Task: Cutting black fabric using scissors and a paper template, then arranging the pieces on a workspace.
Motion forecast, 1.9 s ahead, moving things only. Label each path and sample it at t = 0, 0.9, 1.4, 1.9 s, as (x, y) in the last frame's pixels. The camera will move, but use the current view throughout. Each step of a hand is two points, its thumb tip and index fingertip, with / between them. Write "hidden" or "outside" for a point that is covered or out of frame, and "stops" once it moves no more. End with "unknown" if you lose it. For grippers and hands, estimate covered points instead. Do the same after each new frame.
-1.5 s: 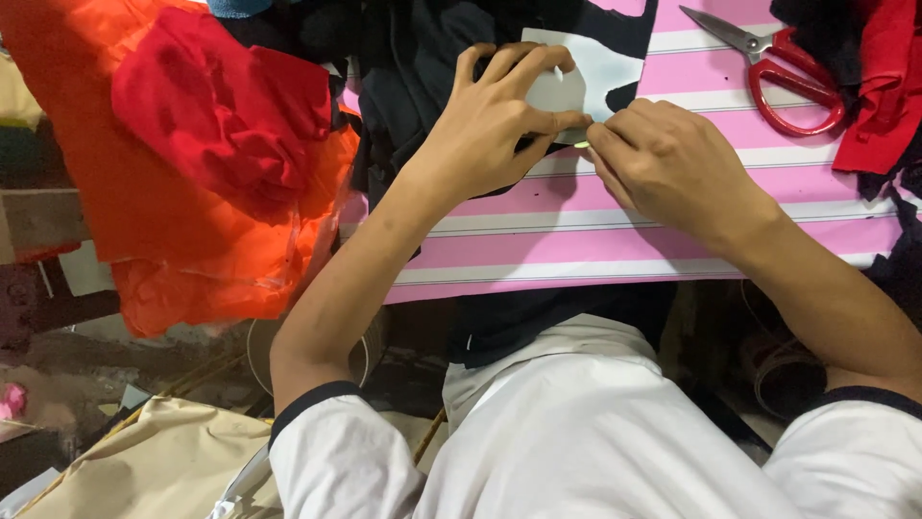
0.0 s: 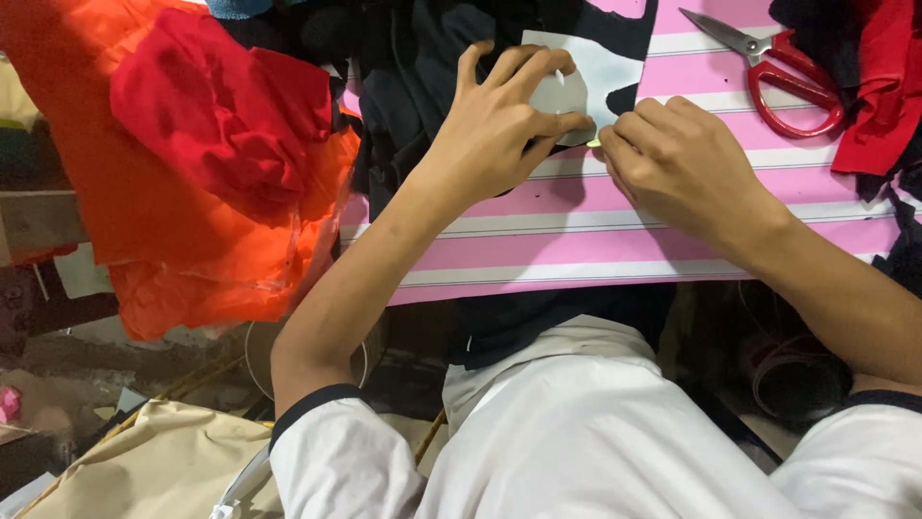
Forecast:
small yellow-green tailor's chalk: (594, 143) (659, 120) (636, 125) (635, 125)
left hand: (570, 126)/(585, 124) (548, 125)/(594, 120) (543, 123)/(619, 129) (531, 127)/(620, 127)
right hand: (606, 137)/(631, 154) (667, 121)/(677, 125) (653, 130)/(666, 144) (650, 130)/(662, 144)

